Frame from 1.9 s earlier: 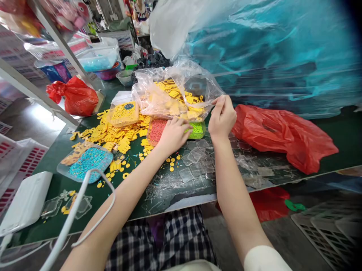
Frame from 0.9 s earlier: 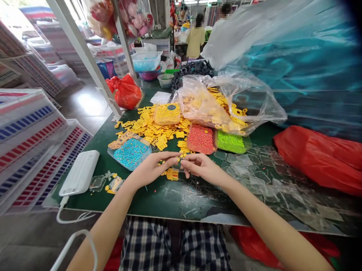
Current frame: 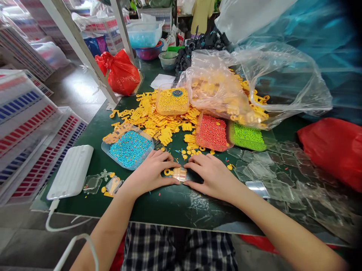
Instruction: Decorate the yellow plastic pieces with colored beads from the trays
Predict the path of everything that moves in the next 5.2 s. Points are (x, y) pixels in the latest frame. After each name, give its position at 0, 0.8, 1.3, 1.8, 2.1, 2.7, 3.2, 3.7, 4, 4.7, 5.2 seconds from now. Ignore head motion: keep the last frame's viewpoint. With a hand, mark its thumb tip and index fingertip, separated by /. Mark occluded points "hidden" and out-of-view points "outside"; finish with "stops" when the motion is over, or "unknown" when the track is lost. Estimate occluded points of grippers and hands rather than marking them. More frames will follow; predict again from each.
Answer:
clear plastic bag of yellow pieces: (246, 89) (246, 89) (246, 89) (246, 89) (236, 87) (234, 88) (230, 79) (234, 82) (246, 84) stops
yellow slotted plastic piece with ring: (179, 174) (178, 175) (177, 175) (196, 162) hidden hidden hidden hidden hidden hidden (191, 165)
left hand: (180, 184)/(182, 167) (177, 181)/(180, 169) (177, 182)/(178, 170) (182, 183)/(185, 158) (175, 168)/(178, 157) (171, 165)/(176, 164) (171, 163)/(175, 163) (172, 165)/(175, 165) (174, 168)/(177, 169) (175, 160)/(180, 153) (181, 124)/(186, 124)
right hand: (184, 182)/(185, 170) (182, 183)/(184, 172) (181, 183)/(183, 172) (196, 163)/(199, 169) (249, 71)/(251, 83) (256, 126)/(259, 120) (326, 38)/(311, 42) (260, 96)/(263, 79) (203, 163)/(195, 155) (190, 170)/(187, 162) (191, 168)/(185, 161)

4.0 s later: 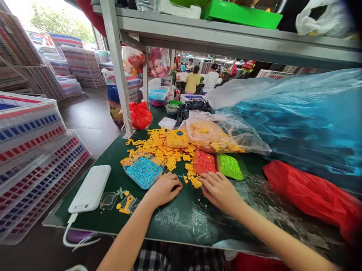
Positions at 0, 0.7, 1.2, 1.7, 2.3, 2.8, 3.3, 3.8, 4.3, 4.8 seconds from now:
yellow slotted plastic piece with ring: hidden hidden (197, 187) (192, 195) (190, 197) (188, 198) (189, 197) (184, 199) stops
left hand: (181, 188)/(183, 190) (182, 181)/(185, 176) (184, 155)/(187, 156) (184, 156)/(186, 156) (184, 181)/(188, 180) (185, 195)/(191, 198) (181, 181)/(184, 179) (161, 174)/(159, 168) (166, 166)/(163, 166) (185, 195)/(185, 195)
right hand: (203, 184)/(197, 178) (193, 191)/(191, 184) (195, 187)/(190, 183) (187, 201)/(188, 189) (193, 204)/(187, 202) (195, 198)/(190, 199) (192, 206)/(192, 193) (187, 207)/(187, 196) stops

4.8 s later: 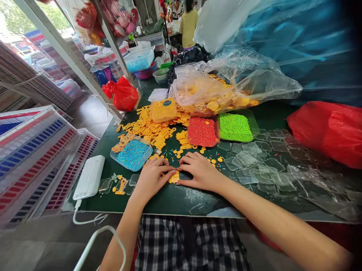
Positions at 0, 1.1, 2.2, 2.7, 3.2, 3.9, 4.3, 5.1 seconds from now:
left hand: (175, 171)/(176, 170) (172, 174)/(173, 173) (175, 170)/(178, 168) (177, 172)/(177, 173) (177, 171)/(180, 168) (168, 172)/(169, 166) (171, 175)/(177, 175) (171, 177)/(173, 177)

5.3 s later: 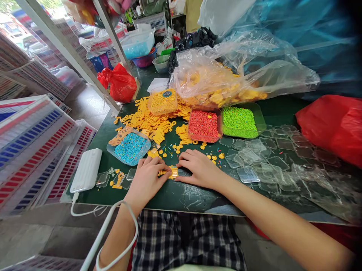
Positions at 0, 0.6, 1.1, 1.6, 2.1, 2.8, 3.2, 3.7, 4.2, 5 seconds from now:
left hand: (170, 171)/(170, 173) (166, 174)/(166, 176) (160, 173)/(163, 173) (141, 131)/(140, 133) (169, 104)/(168, 103) (169, 100)/(166, 100) (169, 98)/(167, 99) (175, 162)/(175, 163) (173, 170)/(177, 168) (169, 163)/(173, 161)

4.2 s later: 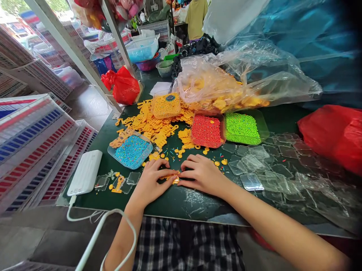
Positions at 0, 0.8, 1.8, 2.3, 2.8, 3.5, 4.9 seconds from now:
left hand: (176, 175)/(179, 173) (172, 168)/(176, 166) (174, 108)/(169, 107) (172, 106)/(168, 105) (180, 138)/(180, 138) (169, 172)/(174, 171) (164, 165)/(167, 166)
right hand: (177, 185)/(180, 179) (177, 184)/(180, 177) (182, 176)/(185, 169) (182, 175)/(185, 170) (186, 167)/(187, 166) (204, 143)/(199, 141) (211, 131)/(216, 132)

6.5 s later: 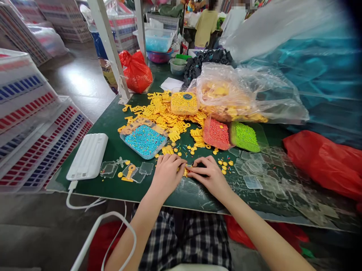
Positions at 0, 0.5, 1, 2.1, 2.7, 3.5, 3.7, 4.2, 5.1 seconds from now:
yellow slotted plastic piece with ring: (186, 171) (187, 170) (187, 172) (189, 172) (208, 173) (208, 173) (208, 173) (208, 173) (199, 168)
left hand: (184, 164)/(186, 164) (185, 164)/(185, 163) (186, 165)/(186, 166) (186, 164)/(188, 165) (255, 142)/(252, 142) (256, 141)/(251, 141) (255, 140)/(250, 141) (260, 139)/(248, 141) (194, 175)/(193, 176)
right hand: (187, 173)/(183, 170) (199, 164)/(197, 173) (189, 173)/(186, 173) (222, 139)/(220, 140) (276, 126)/(270, 128) (268, 134)/(265, 133) (266, 134)/(263, 132) (264, 135)/(262, 133) (203, 186)/(198, 184)

